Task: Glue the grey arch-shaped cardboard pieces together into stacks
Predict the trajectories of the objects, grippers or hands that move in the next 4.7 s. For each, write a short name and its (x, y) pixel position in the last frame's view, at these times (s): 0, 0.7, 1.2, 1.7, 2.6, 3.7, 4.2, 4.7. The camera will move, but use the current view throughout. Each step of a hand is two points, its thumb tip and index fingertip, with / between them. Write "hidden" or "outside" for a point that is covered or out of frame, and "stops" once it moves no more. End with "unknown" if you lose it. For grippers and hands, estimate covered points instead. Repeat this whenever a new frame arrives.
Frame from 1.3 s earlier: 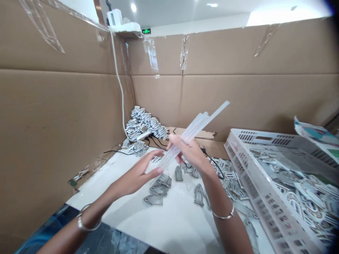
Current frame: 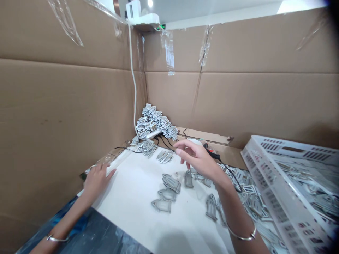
bundle of translucent glue sticks: (111, 167) (103, 173) stops
left hand: (114, 169)/(111, 167) (177, 125)/(177, 135) (254, 103)/(229, 127) (161, 172)/(160, 175) (108, 243)/(112, 228) (77, 174)/(67, 194) unknown
right hand: (178, 151)/(174, 149) (137, 194)/(138, 166) outside (166, 183)/(168, 171) (163, 178)/(161, 164) (120, 181)/(134, 193) (152, 155)/(153, 163) (165, 181)/(165, 173)

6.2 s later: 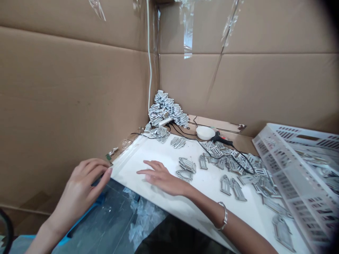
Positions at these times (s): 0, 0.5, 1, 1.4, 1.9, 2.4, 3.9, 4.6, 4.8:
left hand: (110, 174)/(109, 173) (145, 168)/(149, 162) (182, 166)/(184, 159) (186, 169)/(185, 160) (187, 170)/(187, 161) (188, 169)/(186, 163) (189, 168)/(188, 161) (188, 174)/(189, 155) (188, 176)/(189, 155)
right hand: (145, 179)/(137, 174) (177, 147)/(175, 146) (190, 168)/(187, 164) (191, 168)/(188, 162) (194, 167)/(191, 164) (195, 167)/(192, 163) (198, 167)/(193, 165) (195, 166)/(193, 162) (193, 168)/(191, 163)

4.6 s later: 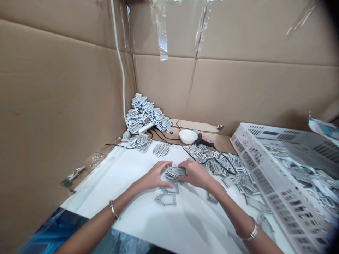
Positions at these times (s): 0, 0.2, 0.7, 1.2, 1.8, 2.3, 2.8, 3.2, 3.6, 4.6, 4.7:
left hand: (174, 187)/(173, 163) (173, 188)/(174, 164) (170, 180)/(172, 166) (170, 180)/(172, 166) (171, 178)/(170, 160) (167, 164)/(166, 158) (167, 163)/(167, 158) (167, 165)/(167, 159) (167, 166)/(167, 160) stops
right hand: (181, 176)/(178, 171) (179, 178)/(176, 172) (179, 179)/(178, 174) (179, 178)/(177, 175) (178, 179)/(178, 173) (180, 182)/(180, 177) (179, 182)/(179, 177) (178, 181)/(179, 177) (179, 181)/(179, 177) (185, 177)/(183, 172) (185, 177)/(183, 172)

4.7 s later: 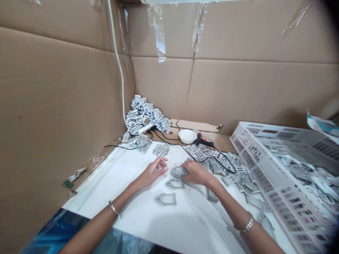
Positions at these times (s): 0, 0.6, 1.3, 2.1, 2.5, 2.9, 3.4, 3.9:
thick stack of grey cardboard arches: (179, 172) (179, 172) (179, 173) (177, 183) (176, 183) (176, 184) (181, 185) (182, 185)
grey arch-shaped cardboard piece: (166, 200) (166, 200) (166, 200) (166, 200) (166, 200) (166, 200) (164, 203) (180, 179)
left hand: (167, 167)/(167, 162) (171, 186)/(173, 169) (169, 172)/(170, 165) (166, 164)/(168, 162) (165, 165)/(168, 162) (166, 171)/(168, 174) (167, 211)/(165, 202) (182, 187)/(180, 176)
right hand: (185, 177)/(183, 172) (187, 178)/(184, 173) (184, 178)/(185, 174) (183, 190)/(183, 183) (181, 190)/(182, 183) (181, 192)/(182, 183) (188, 177)/(188, 162) (212, 151)/(208, 151)

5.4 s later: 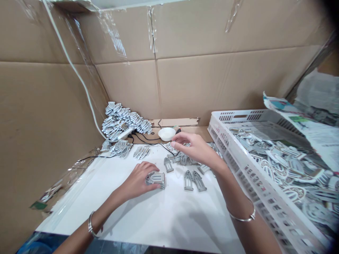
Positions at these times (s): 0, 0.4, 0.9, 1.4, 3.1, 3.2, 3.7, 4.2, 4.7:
thick stack of grey cardboard arches: (156, 182) (159, 182) (160, 182) (160, 182) (192, 114) (196, 117) (195, 125) (198, 126) (199, 126)
left hand: (160, 186)/(160, 173) (158, 188)/(165, 170) (156, 186)/(166, 171) (156, 186)/(165, 170) (144, 157)/(139, 144) (145, 160)/(142, 148) (142, 161)/(140, 151) stops
right hand: (173, 144)/(171, 145) (172, 145)/(171, 146) (174, 144)/(172, 145) (164, 156)/(162, 149) (191, 114)/(201, 109) (195, 116)/(204, 114) (192, 126)/(198, 123) (197, 127)/(203, 125) (197, 127)/(203, 125)

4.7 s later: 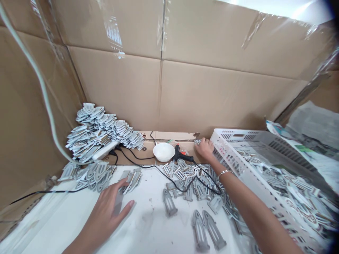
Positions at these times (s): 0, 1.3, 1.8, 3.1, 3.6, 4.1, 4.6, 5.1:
thick stack of grey cardboard arches: (198, 143) (206, 148) stops
fanned bunch of grey cardboard arches: (131, 179) (131, 179) (131, 179) (131, 184) (137, 183) (129, 198) (128, 193) (127, 196)
left hand: (130, 201)/(127, 181) (135, 204)/(141, 194) (130, 200)/(137, 190) (124, 187)/(126, 183) (142, 191)/(140, 174) (133, 206)/(139, 185) (119, 190)/(115, 193) (120, 196)/(114, 200)
right hand: (197, 144)/(202, 141) (190, 202)/(184, 198) (188, 204)/(183, 201) (171, 243)/(160, 228) stops

